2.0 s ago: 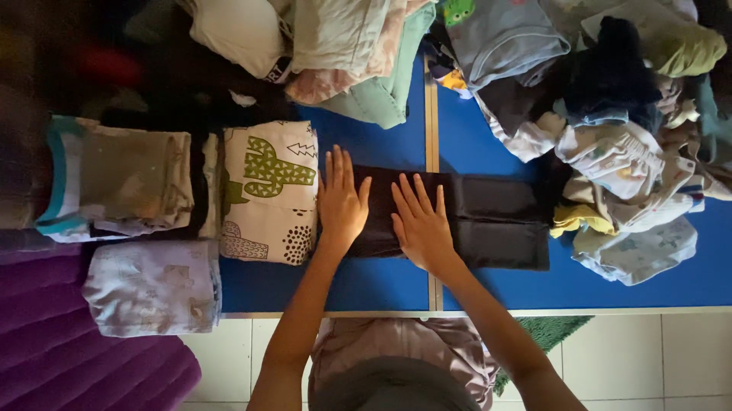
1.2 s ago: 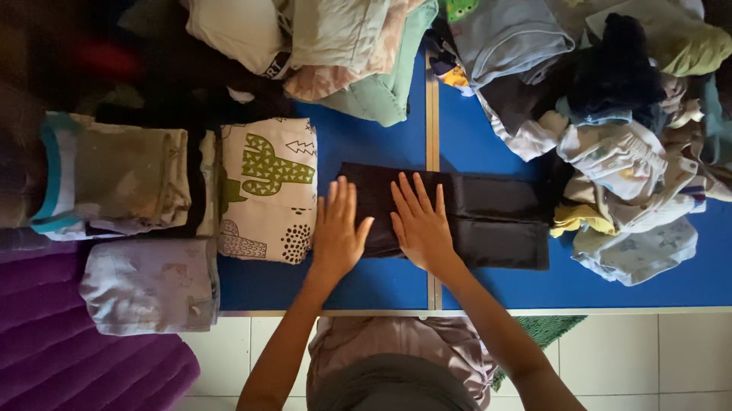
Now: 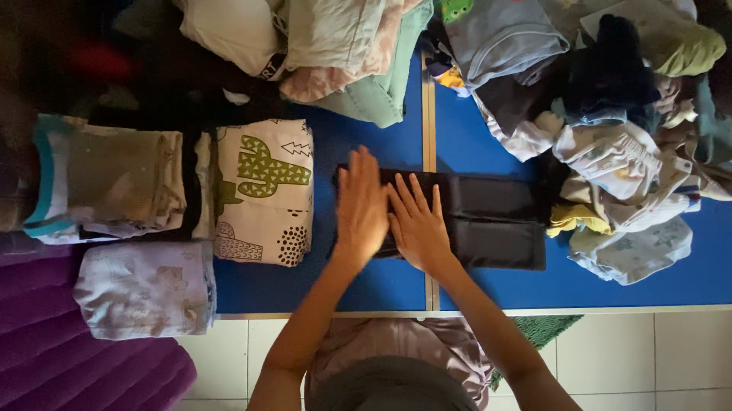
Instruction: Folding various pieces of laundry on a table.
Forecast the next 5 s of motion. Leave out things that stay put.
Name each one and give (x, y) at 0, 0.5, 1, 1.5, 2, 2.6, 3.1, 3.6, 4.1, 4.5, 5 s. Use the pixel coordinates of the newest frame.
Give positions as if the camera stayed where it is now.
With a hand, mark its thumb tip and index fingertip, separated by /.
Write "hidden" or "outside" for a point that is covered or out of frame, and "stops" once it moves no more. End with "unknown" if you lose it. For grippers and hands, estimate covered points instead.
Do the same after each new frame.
left hand: (380, 187)/(362, 158) (365, 192)/(347, 162) (391, 199)/(382, 170) (373, 196)/(366, 166) (370, 197)/(362, 167) (370, 196)/(363, 167) (406, 206)/(404, 174) stops
right hand: (392, 216)/(392, 186) (391, 216)/(391, 186) (393, 217)/(392, 184) (372, 248)/(380, 210) (395, 223)/(412, 184) (495, 224)/(525, 197) (412, 207)/(420, 177) (464, 216)/(490, 184) (477, 212)/(505, 187) (419, 220)/(436, 186) (503, 206)/(531, 182)

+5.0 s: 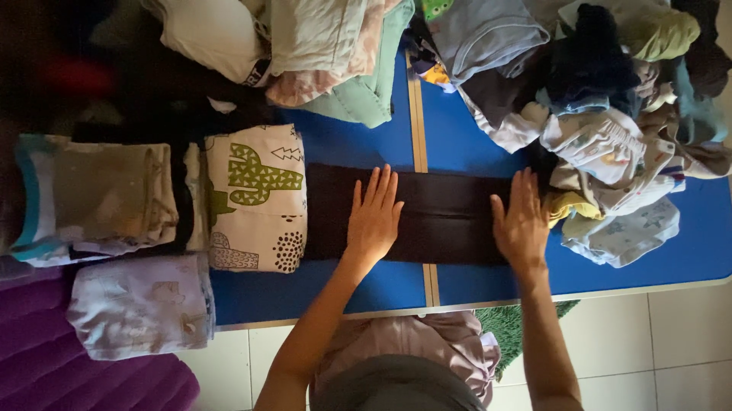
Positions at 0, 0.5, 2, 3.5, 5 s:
black penguin-print shirt: (414, 217) (414, 217) (417, 219) (388, 206) (384, 207)
left hand: (402, 203)/(393, 174) (380, 195)/(366, 165) (399, 209)/(395, 181) (361, 215)/(355, 192) (364, 197)/(350, 169)
right hand: (494, 197)/(519, 172) (390, 219)/(394, 186) (505, 208)/(525, 219) (422, 186)/(439, 160) (406, 206)/(417, 170)

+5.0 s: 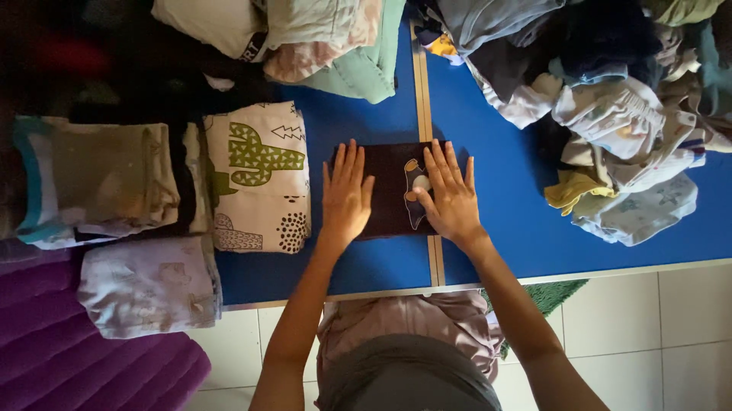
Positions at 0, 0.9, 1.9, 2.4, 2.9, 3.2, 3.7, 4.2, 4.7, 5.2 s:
left hand: (373, 176)/(357, 146) (358, 166)/(358, 145) (372, 208)/(361, 204) (342, 183)/(335, 181) (365, 226)/(363, 208) (375, 227)/(364, 204) (402, 222)/(389, 188) (383, 187)/(377, 150) (399, 175)/(376, 142) (399, 175)/(371, 141)
right hand: (416, 186)/(429, 148) (382, 295)/(366, 279) (400, 184)/(397, 178) (400, 184)/(397, 178) (397, 185)/(394, 179) (396, 184)/(393, 179) (396, 187)/(395, 179) (400, 183)/(405, 149) (420, 159)/(446, 125) (431, 155)/(460, 155)

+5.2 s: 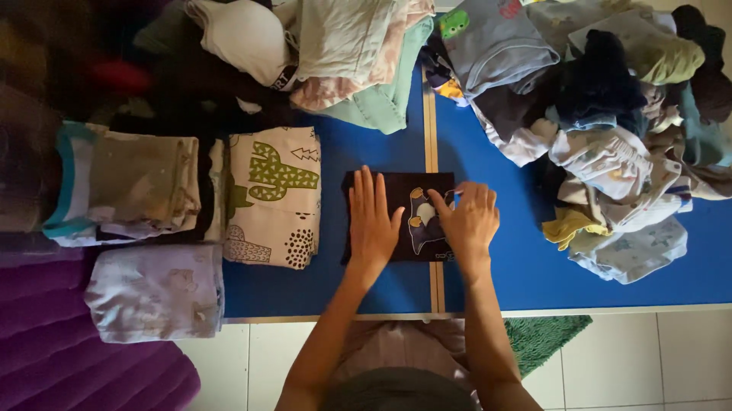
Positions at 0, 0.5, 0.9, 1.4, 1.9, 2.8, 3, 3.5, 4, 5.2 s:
black penguin-print shirt: (401, 217) (406, 208) (380, 221) (408, 241) (397, 211) (398, 210) (398, 210) (396, 210) (395, 211) (384, 225)
left hand: (404, 207)/(380, 175) (385, 225)/(387, 211) (349, 194)/(362, 198) (364, 208)/(385, 220) (357, 179)/(342, 158) (340, 190)/(344, 170) (344, 193)/(350, 180) (353, 210)/(361, 204) (361, 213)/(364, 204) (362, 254)/(335, 204)
right hand: (434, 190)/(460, 191) (433, 203)/(446, 193) (360, 306)/(345, 276) (471, 208)/(438, 203) (438, 160)/(437, 147) (443, 206)/(463, 184) (464, 198)/(471, 184) (416, 201)/(440, 185) (415, 205)/(428, 194) (415, 191)/(404, 187)

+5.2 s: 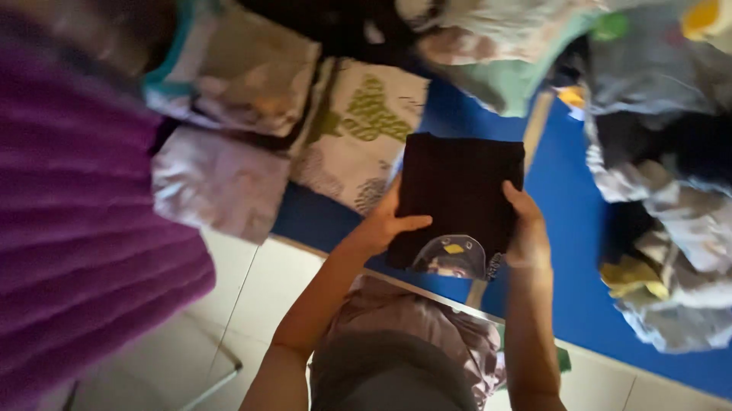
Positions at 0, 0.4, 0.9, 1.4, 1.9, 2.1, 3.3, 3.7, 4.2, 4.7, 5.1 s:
black penguin-print shirt: (457, 205) (341, 216) (216, 183) (235, 179) (240, 176) (235, 178) (238, 175) (238, 178) (200, 131) (235, 64) (228, 63)
stack of small folded clothes with olive top: (257, 74) (257, 74) (257, 74) (290, 62) (276, 74) (280, 70) (264, 90) (268, 86) (392, 92) (387, 94) (383, 96)
left hand: (426, 223)/(417, 165) (323, 243)/(310, 204) (237, 213)/(222, 200) (228, 203)/(246, 185) (232, 203)/(246, 185) (229, 204)/(243, 184) (225, 205)/(241, 185) (229, 206)/(242, 188) (185, 167)/(207, 137) (231, 81)/(248, 68) (279, 116)/(265, 101)
right hand: (504, 187)/(489, 178) (384, 194)/(371, 178) (260, 119)/(242, 96) (317, 29)/(338, 21) (295, 62)/(317, 23) (301, 52)/(327, 17) (280, 111)/(290, 71) (280, 98)/(299, 54) (420, 82)/(422, 73) (418, 93)/(419, 75) (403, 99)/(440, 72)

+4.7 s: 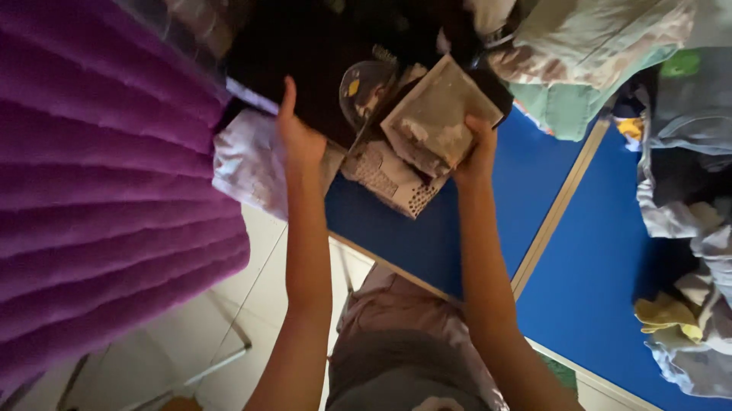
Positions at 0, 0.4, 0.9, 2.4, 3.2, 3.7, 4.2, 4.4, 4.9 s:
black penguin-print shirt: (315, 74) (314, 75) (304, 44) stops
stack of small folded clothes with olive top: (441, 116) (437, 118) (426, 101) (334, 62) stops
beige shorts: (589, 25) (589, 25) (589, 25) (601, 42) (574, 87) (583, 213) (556, 256) (546, 224) (533, 217)
left hand: (290, 83)/(306, 71) (331, 123)/(318, 106) (349, 180)/(362, 171) (331, 93)/(295, 62) (481, 199)/(457, 125) (516, 210)/(516, 179) (474, 191)/(477, 187) (484, 179)/(485, 169) (500, 142)/(503, 124)
right hand: (473, 120)/(475, 102) (457, 124)/(497, 102) (462, 94)/(468, 79) (485, 57)/(512, 28) (560, 141)/(568, 121) (601, 226)/(626, 219) (655, 237)/(688, 239) (614, 215)/(640, 214) (471, 243)/(517, 211)

